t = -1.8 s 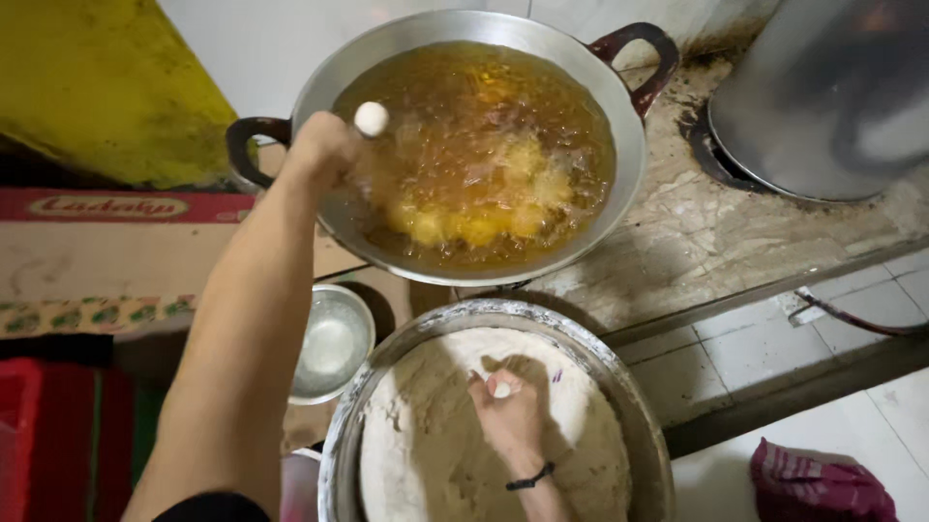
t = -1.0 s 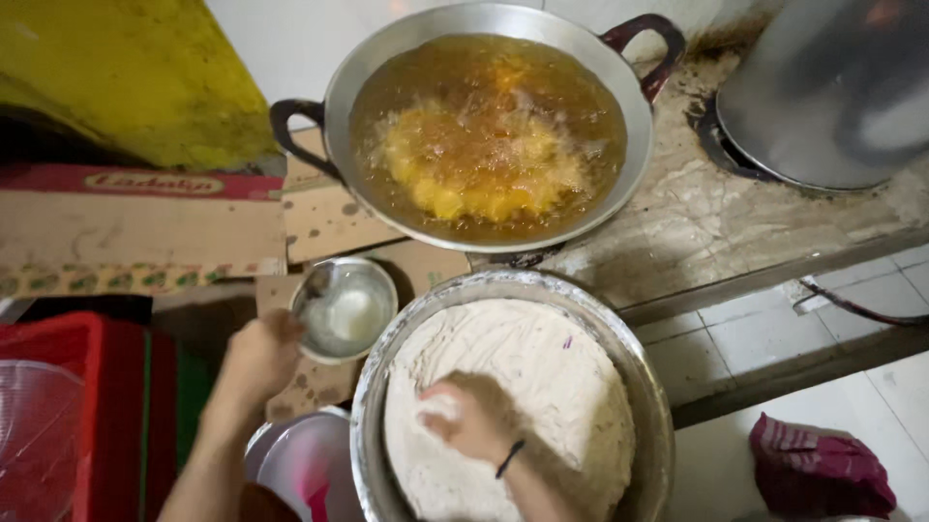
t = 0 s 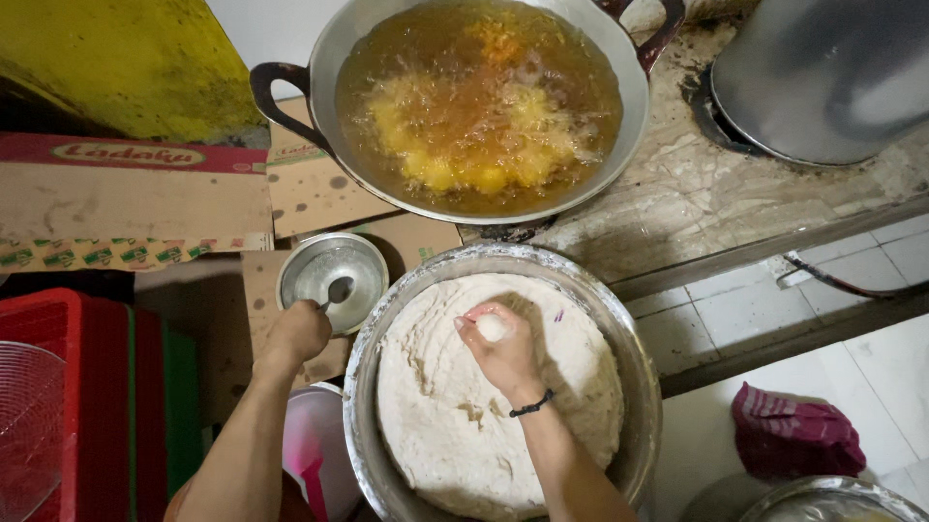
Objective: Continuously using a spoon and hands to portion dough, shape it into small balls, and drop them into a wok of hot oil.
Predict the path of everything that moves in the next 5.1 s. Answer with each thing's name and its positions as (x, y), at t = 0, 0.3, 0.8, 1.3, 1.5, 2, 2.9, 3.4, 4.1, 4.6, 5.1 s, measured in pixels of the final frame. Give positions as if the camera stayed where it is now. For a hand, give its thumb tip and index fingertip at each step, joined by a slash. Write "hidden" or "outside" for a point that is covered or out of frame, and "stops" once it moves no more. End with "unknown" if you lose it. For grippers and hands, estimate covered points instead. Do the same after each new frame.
metal spoon: (331, 299) (326, 287) (448, 303) (466, 326) (466, 296) (418, 66) (324, 293) (334, 298) (365, 272) (463, 329) (456, 171)
small dough ball: (492, 326) (488, 328) (489, 322) (491, 317) (497, 283) (431, 58) hidden hidden hidden hidden hidden
small dough ball: hidden hidden hidden hidden hidden hidden (470, 360) (491, 323) (491, 320) (489, 320) (485, 157)
left hand: (319, 318)/(318, 317) (314, 309)/(315, 308) (417, 360)/(419, 341) (439, 345)/(441, 354) (429, 303)/(446, 314) (430, 86)/(412, 86) (310, 317)/(309, 317) (322, 323)/(319, 325) (343, 327)/(345, 309) (430, 364)/(443, 356) (426, 192)/(441, 208)
right hand: (457, 325)/(467, 320) (441, 329)/(457, 315) (454, 324)/(468, 297) (467, 325)/(482, 325) (475, 314)/(484, 329) (478, 309)/(490, 326) (492, 314)/(476, 313) (452, 321)/(474, 309) (460, 312)/(471, 305) (467, 328)/(473, 327) (473, 309)/(486, 329)

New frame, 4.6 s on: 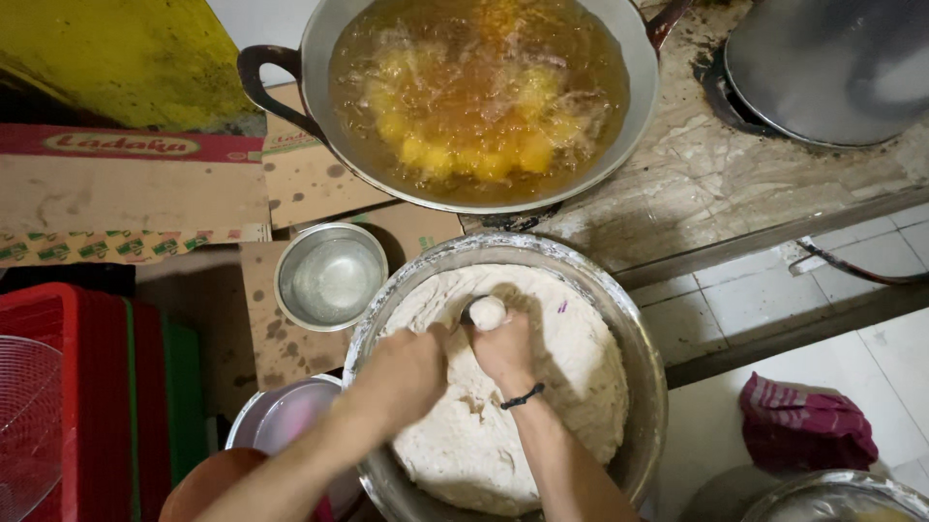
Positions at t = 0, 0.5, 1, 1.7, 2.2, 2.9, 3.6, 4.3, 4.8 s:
metal spoon: (460, 322) (450, 158) (439, 38) (306, 266) (327, 293) (327, 277) (463, 321) (511, 154) (529, 67)
small dough ball: (488, 312) (480, 142) (453, 46) hidden hidden hidden hidden hidden hidden
small dough ball: hidden hidden hidden (440, 385) (490, 320) (482, 330) (492, 314) (543, 140) hidden
left hand: (426, 357)/(440, 349) (419, 181)/(435, 197) (422, 56)/(422, 76) (285, 319)/(299, 302) (328, 314)/(316, 318) (317, 310)/(316, 303) (426, 372)/(438, 339) (497, 159)/(486, 190) (498, 97)/(505, 108)
right hand: (466, 320)/(473, 319) (472, 300)/(485, 321) (478, 295)/(491, 302) (423, 389)/(431, 379) (465, 319)/(481, 299) (446, 329)/(463, 308) (472, 319)/(475, 319) (475, 300)/(488, 319) (414, 394)/(430, 358)

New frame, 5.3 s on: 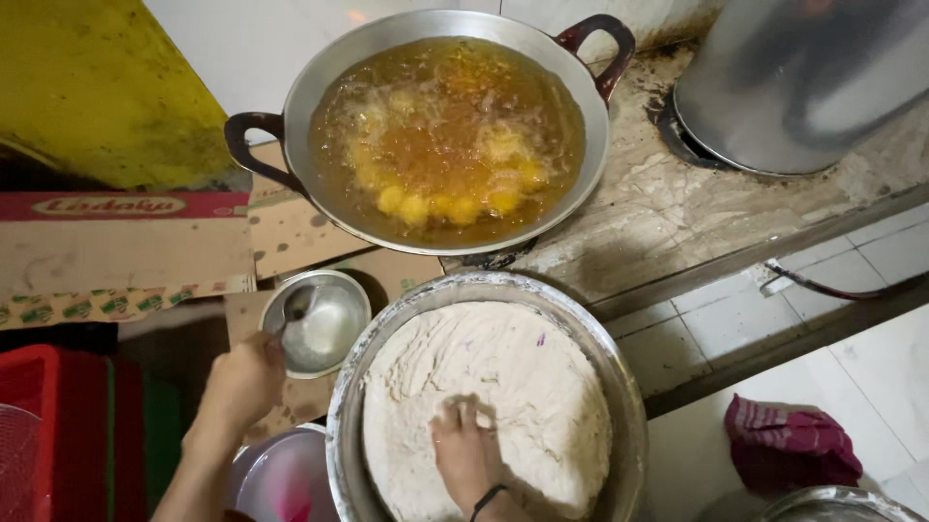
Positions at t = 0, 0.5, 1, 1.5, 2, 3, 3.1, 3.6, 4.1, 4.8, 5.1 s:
metal spoon: (290, 315) (305, 341) (310, 338) (410, 337) (440, 375) (443, 139) (382, 180) (301, 335) (312, 339) (306, 322) (407, 333)
small dough ball: hidden hidden hidden hidden hidden hidden hidden (462, 403) (472, 364) stops
left hand: (269, 348)/(283, 353) (291, 374)/(294, 377) (297, 360)/(297, 370) (381, 399)/(384, 377) (408, 384)/(421, 405) (406, 185)/(422, 190) (354, 225)/(364, 225) (286, 367)/(287, 367) (301, 367)/(295, 379) (290, 352)/(301, 355) (367, 404)/(380, 382)
right hand: (443, 428)/(449, 411) (441, 375)/(442, 357) (428, 358)/(441, 346) (429, 363)/(441, 344) (454, 354)/(471, 356) (435, 402)/(466, 364) (429, 417)/(442, 397) (463, 361)/(459, 377) (431, 366)/(449, 347) (428, 375)/(449, 359) (438, 361)/(445, 343)

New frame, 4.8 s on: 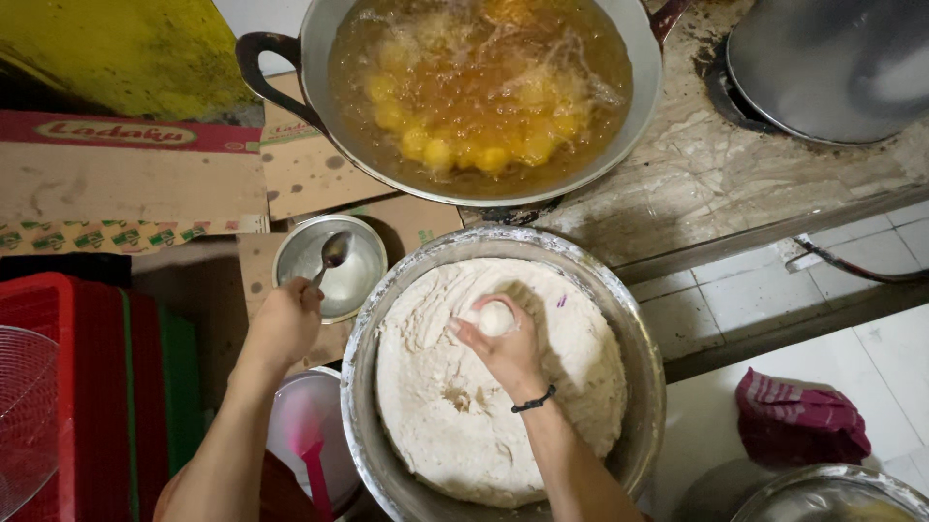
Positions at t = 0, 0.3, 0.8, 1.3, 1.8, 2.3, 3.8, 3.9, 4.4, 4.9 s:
metal spoon: (327, 264) (432, 283) (468, 325) (482, 107) (464, 1) (305, 193) (335, 266) (353, 262) (471, 316) (489, 298)
small dough ball: (495, 318) (495, 314) (494, 314) (509, 92) hidden hidden hidden hidden hidden hidden
small dough ball: hidden hidden hidden hidden hidden hidden (497, 316) (497, 317) (497, 312) (526, 288)
left hand: (310, 293)/(320, 297) (389, 351)/(403, 330) (436, 359)/(446, 358) (458, 122)/(469, 130) (458, 23)/(456, 42) (280, 248)/(294, 251) (321, 290)/(326, 298) (339, 299)/(342, 300) (433, 368)/(443, 340) (449, 302)/(466, 319)
right hand: (451, 327)/(473, 312) (462, 314)/(471, 295) (469, 323)/(478, 320) (477, 298)/(488, 320) (516, 287)/(518, 297) (443, 374)/(446, 358) (460, 309)/(471, 301) (459, 318)/(468, 313) (472, 315)/(481, 306) (498, 309)/(518, 300)

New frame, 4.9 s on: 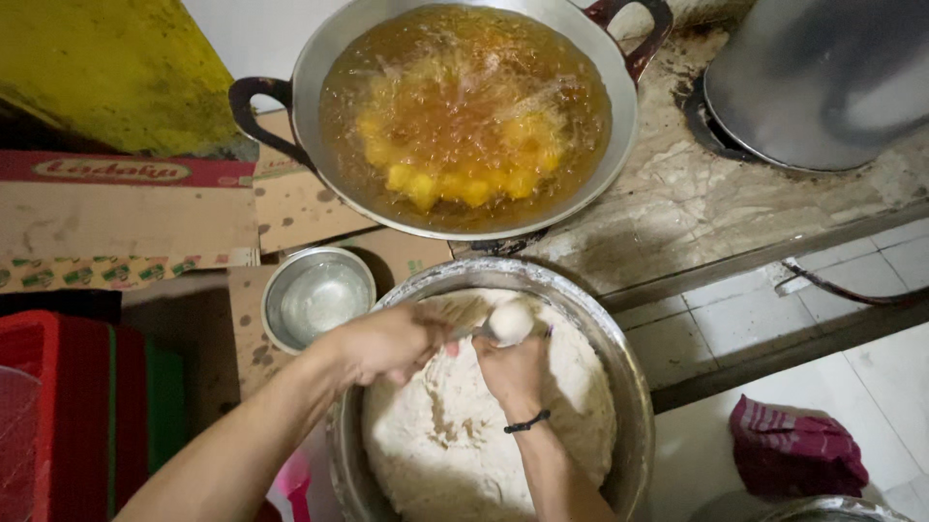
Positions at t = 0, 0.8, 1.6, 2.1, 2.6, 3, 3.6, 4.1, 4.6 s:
metal spoon: (473, 332) (535, 132) (313, 319) (320, 311) (325, 302) (436, 335) (458, 370) (529, 131) (514, 99)
small dough ball: hidden hidden (480, 388) (486, 350) (486, 359) (483, 356) (487, 357) (548, 119) hidden
left hand: (433, 337)/(451, 353) (508, 172)/(506, 169) (297, 348)/(305, 355) (302, 338)/(296, 348) (311, 337)/(315, 334) (412, 390)/(407, 376) (432, 384)/(428, 412) (507, 137)/(513, 157) (485, 129)/(490, 128)
right hand: (487, 340)/(507, 330) (457, 377)/(502, 347) (475, 353)/(465, 354) (447, 356)/(460, 331) (446, 352)/(454, 349) (448, 356)/(459, 337) (462, 359)/(479, 355) (483, 344)/(490, 357) (482, 371)/(518, 326)

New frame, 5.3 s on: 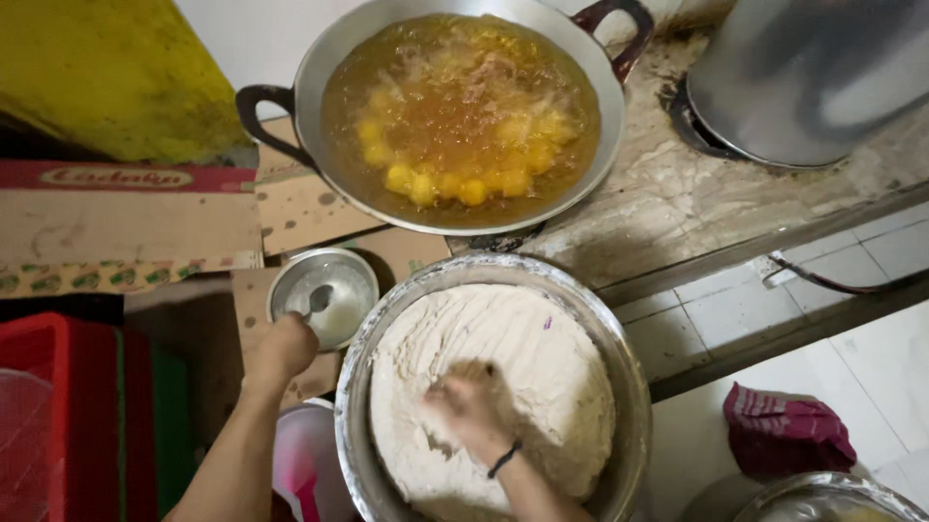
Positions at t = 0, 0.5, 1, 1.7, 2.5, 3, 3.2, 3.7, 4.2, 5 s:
metal spoon: (314, 306) (318, 315) (314, 317) (447, 333) (479, 209) (519, 86) (507, 96) (302, 297) (318, 322) (325, 299)
small dough ball: hidden (485, 344) (477, 348) (481, 343) (510, 195) (530, 99) hidden hidden hidden hidden
small dough ball: hidden hidden hidden hidden hidden hidden hidden (490, 390) (495, 345) (492, 342)
left hand: (299, 335)/(300, 332) (303, 339)/(307, 345) (305, 330)/(306, 333) (415, 394)/(419, 367) (449, 227)/(465, 242) (509, 109)/(505, 124) (479, 114)/(493, 116) (281, 340)/(298, 333) (306, 356)/(298, 362) (315, 336)/(315, 332)
right hand: (417, 395)/(435, 408) (450, 334)/(470, 325) (440, 359)/(459, 340) (458, 353)/(463, 327) (471, 336)/(482, 355) (485, 324)/(500, 337) (493, 350)/(520, 309) (464, 388)/(478, 390) (466, 341)/(478, 334) (458, 338)/(469, 333)

